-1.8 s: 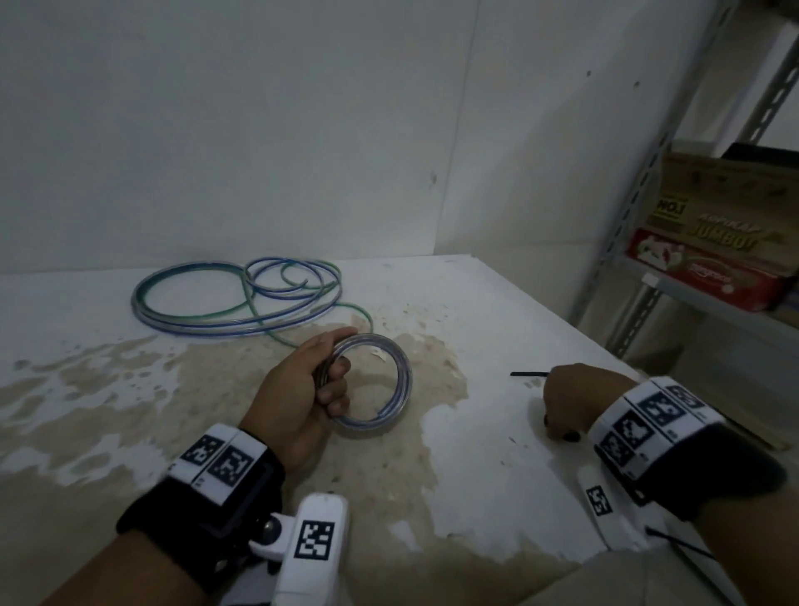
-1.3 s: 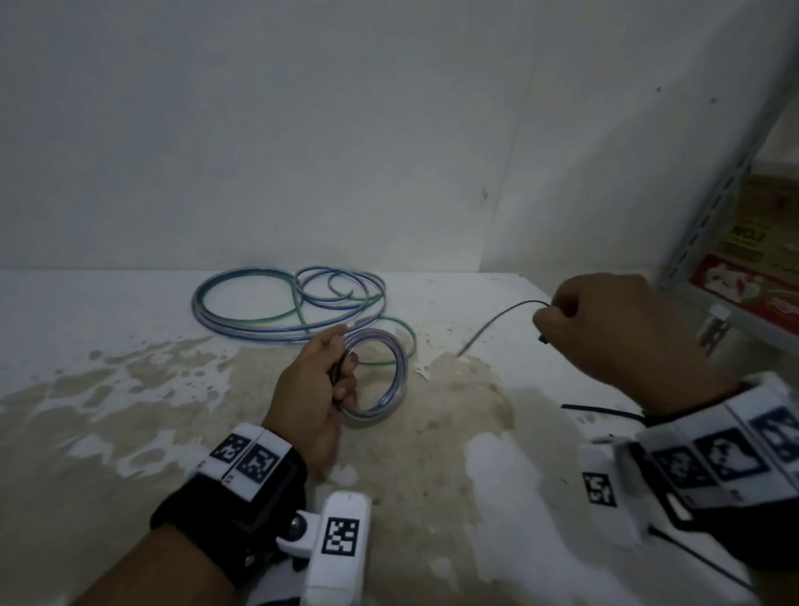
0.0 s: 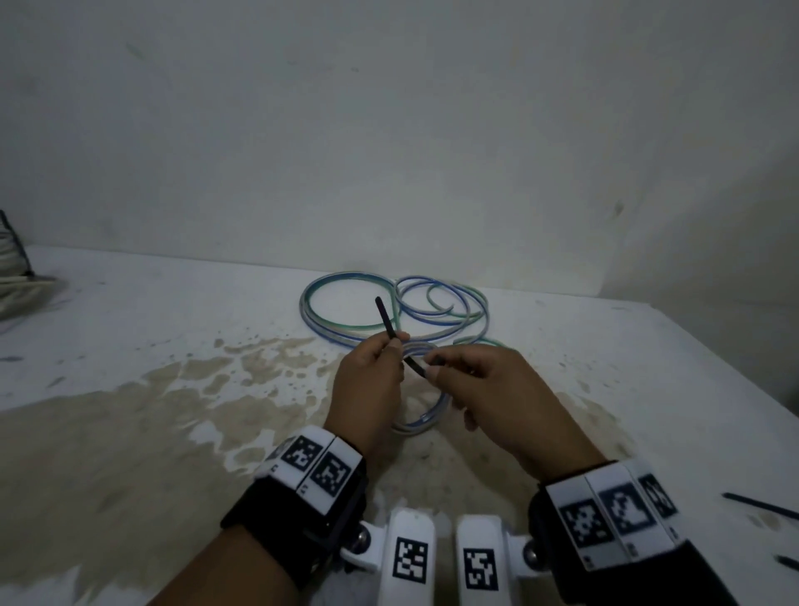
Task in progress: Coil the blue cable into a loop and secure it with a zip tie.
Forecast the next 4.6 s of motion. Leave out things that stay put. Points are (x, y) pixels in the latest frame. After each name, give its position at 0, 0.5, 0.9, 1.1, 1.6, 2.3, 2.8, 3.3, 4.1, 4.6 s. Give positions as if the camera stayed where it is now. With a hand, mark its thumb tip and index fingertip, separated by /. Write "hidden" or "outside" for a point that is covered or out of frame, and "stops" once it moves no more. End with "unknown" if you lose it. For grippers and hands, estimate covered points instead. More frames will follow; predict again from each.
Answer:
pale blue coiled cable: (422, 397) (426, 413) (443, 413) (447, 416) (446, 419) (465, 418) (464, 411) (458, 410) (455, 410) (463, 440)
black zip tie: (393, 335) (407, 338) (445, 341) (450, 343) (450, 347) (468, 353) (475, 354) (467, 354) (475, 342) (459, 364)
left hand: (392, 337)/(413, 339) (407, 344)/(419, 331) (433, 352)/(447, 355) (441, 352)/(446, 373) (437, 356)/(448, 380) (453, 359)/(468, 372) (458, 366)/(471, 377) (448, 348)/(464, 340) (466, 363)/(466, 357) (442, 361)/(448, 368)
right hand: (426, 365)/(419, 366) (433, 362)/(430, 345) (465, 338)/(460, 323) (475, 337)/(468, 321) (463, 343)/(458, 327) (469, 344)/(474, 355) (468, 357)/(471, 368) (472, 339)/(468, 341) (493, 331)/(478, 328) (467, 348)/(454, 349)

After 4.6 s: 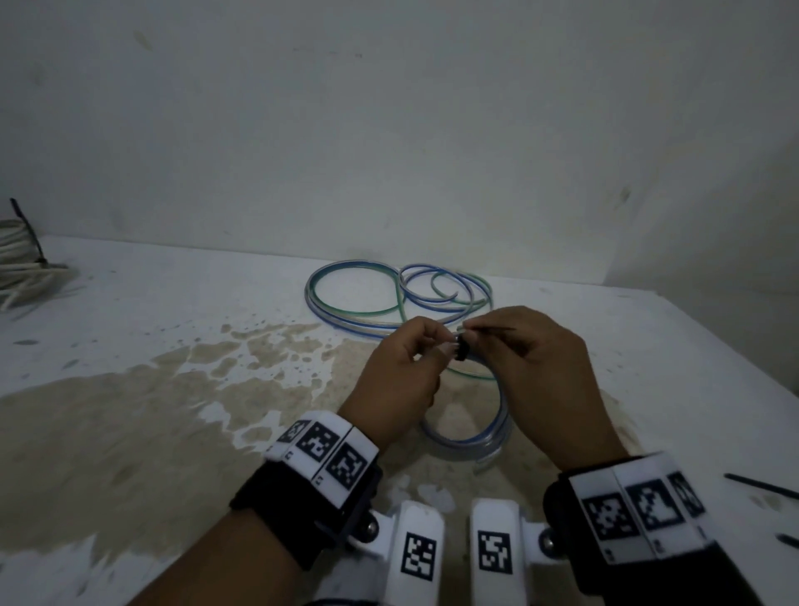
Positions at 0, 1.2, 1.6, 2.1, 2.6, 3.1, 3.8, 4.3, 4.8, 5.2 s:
pale blue coiled cable: (466, 419) (471, 426) (460, 385) (460, 411) (457, 405) (319, 380) outside outside outside outside
black zip tie: (462, 344) (472, 336) (486, 339) (477, 342) (485, 318) (303, 311) outside outside outside outside
left hand: (446, 342)/(451, 349) (446, 341)/(447, 357) (419, 325)/(421, 338) (453, 344)/(463, 347) (453, 339)/(467, 338) (255, 359)/(275, 363) outside outside outside outside
right hand: (470, 328)/(457, 329) (458, 342)/(460, 336) (478, 330)/(477, 336) (466, 338)/(459, 340) (463, 329)/(455, 331) (338, 346)/(328, 337) outside outside outside outside

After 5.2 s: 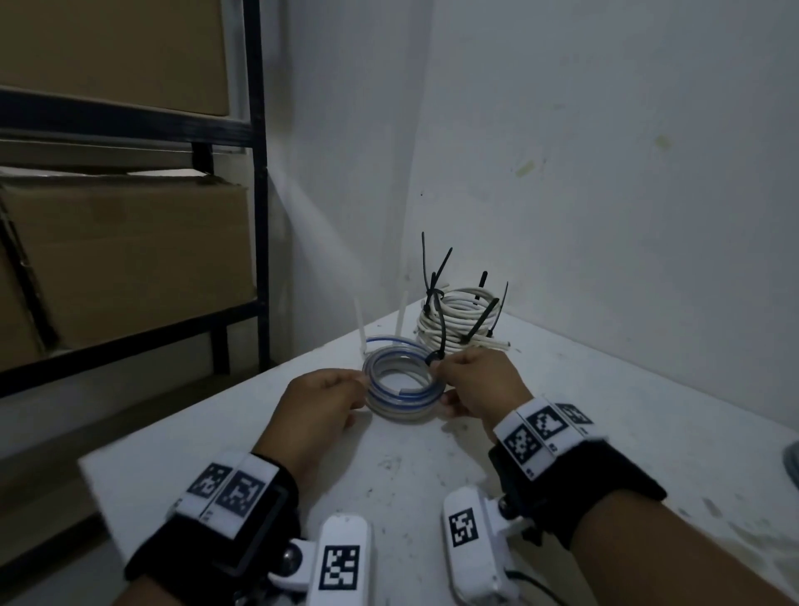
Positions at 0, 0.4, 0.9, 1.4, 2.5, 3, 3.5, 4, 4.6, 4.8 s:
bright blue cable: (791, 462) (791, 462) (791, 462) (791, 462) outside outside outside outside (783, 447) outside
left hand: (361, 383)/(378, 381) (362, 376)/(379, 377) (336, 354)/(345, 346) (797, 483)/outside outside outside outside unknown
right hand: (429, 365)/(433, 377) (429, 362)/(433, 380) (541, 400)/(537, 421) outside outside unknown

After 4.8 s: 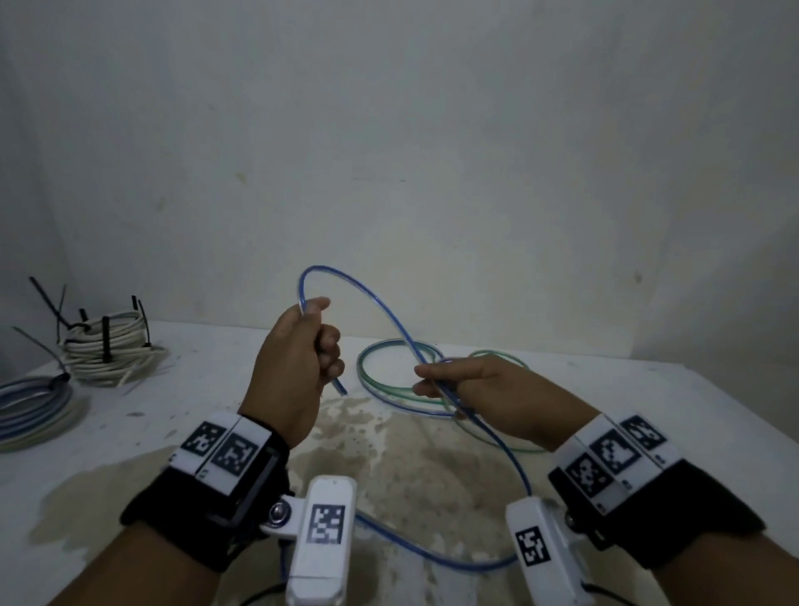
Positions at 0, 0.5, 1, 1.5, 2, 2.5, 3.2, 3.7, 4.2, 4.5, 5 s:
bright blue cable: (409, 344) (434, 367) (400, 407) (414, 385) (382, 385) (405, 362) (411, 384) (427, 396) (415, 380) stops
left hand: (313, 307)/(334, 303) (352, 325)/(373, 319) (401, 354)/(416, 349) (401, 327)/(402, 351) (410, 380)/(427, 385) (404, 382)/(423, 393) (392, 371)/(414, 383) (391, 376)/(419, 396) (378, 365)/(413, 361) (382, 363)/(413, 354) (364, 325)/(381, 345)
right hand: (449, 383)/(410, 368) (440, 411)/(429, 400) (415, 407)/(407, 405) (428, 374)/(454, 409) (408, 390)/(425, 424) (406, 309)/(419, 341) (416, 297)/(422, 321) (459, 319)/(468, 348) (412, 332)/(395, 327) (414, 333)/(392, 340) (423, 325)/(406, 356)

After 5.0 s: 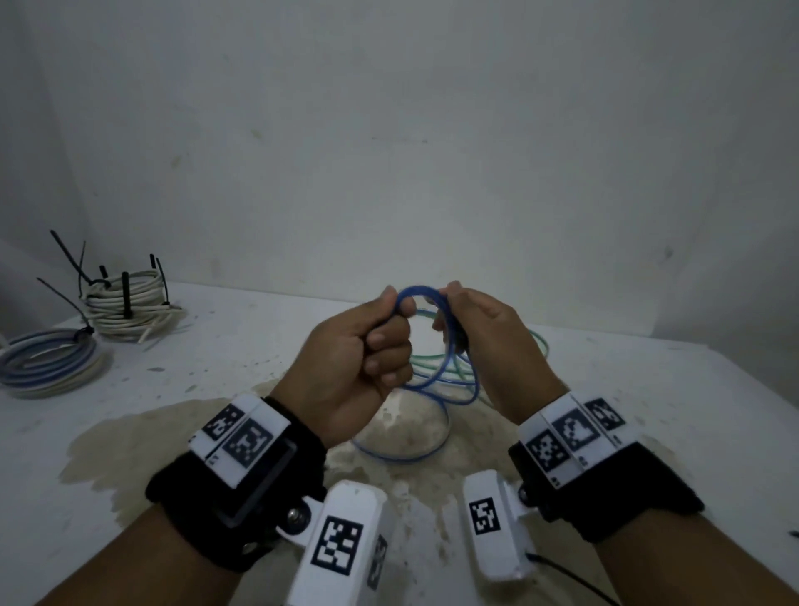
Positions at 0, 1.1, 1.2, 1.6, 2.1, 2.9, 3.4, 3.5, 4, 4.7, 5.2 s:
bright blue cable: (431, 346) (409, 294) (422, 317) (407, 340) (410, 353) (422, 351) (424, 353) (417, 362) (377, 350) (365, 349) (368, 351)
left hand: (387, 283)/(404, 303) (306, 272)/(313, 277) (312, 280)/(319, 286) (335, 302)/(348, 314) (367, 322)/(383, 336) (381, 335)/(409, 354) (383, 330)/(395, 350) (378, 336)/(386, 353) (351, 309)/(369, 328) (352, 302)/(374, 314) (370, 316)/(387, 315)
right hand: (447, 287)/(427, 319) (489, 346)/(477, 335) (490, 332)/(482, 347) (471, 316)/(457, 345) (397, 353)/(412, 390) (375, 381)/(394, 410) (480, 339)/(487, 353) (528, 321)/(529, 315) (421, 355)/(428, 370) (375, 392)/(379, 403) (376, 386)/(378, 398)

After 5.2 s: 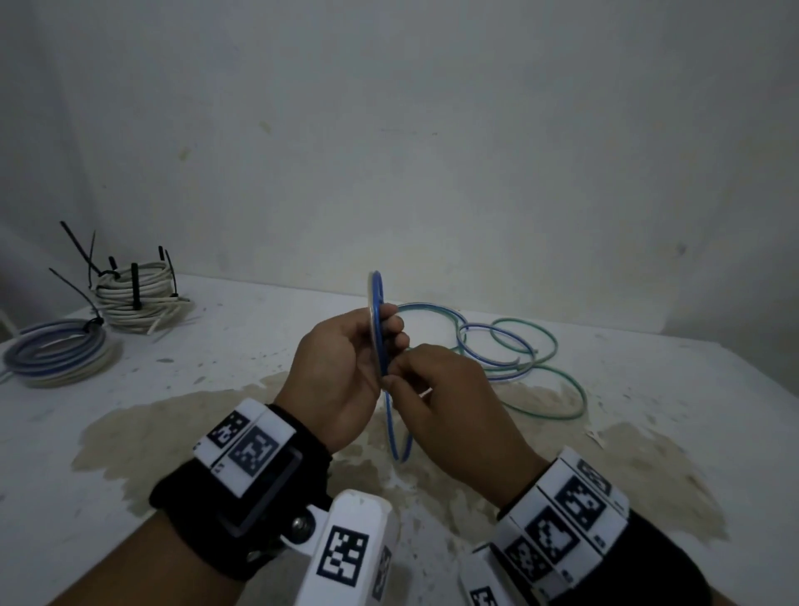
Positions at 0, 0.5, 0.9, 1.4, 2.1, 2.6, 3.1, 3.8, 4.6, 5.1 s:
bright blue cable: (380, 344) (390, 344) (399, 353) (420, 374) (431, 349) (465, 372) (538, 284) (512, 389) (489, 446) (464, 425)
left hand: (381, 309)/(399, 308) (378, 307)/(413, 310) (386, 323)/(418, 333) (400, 316)/(433, 357) (403, 310)/(423, 319) (451, 313)/(452, 296) (482, 375)/(507, 415) (460, 351)/(476, 368) (484, 392)/(488, 413) (461, 380)/(462, 404)
right hand: (388, 379)/(388, 391) (389, 370)/(398, 393) (426, 325)/(411, 294) (425, 320)/(411, 317) (448, 301)/(429, 296) (438, 298)/(414, 297) (581, 271)/(559, 273) (544, 372)/(529, 356) (499, 406)/(478, 399) (557, 365)/(540, 372)

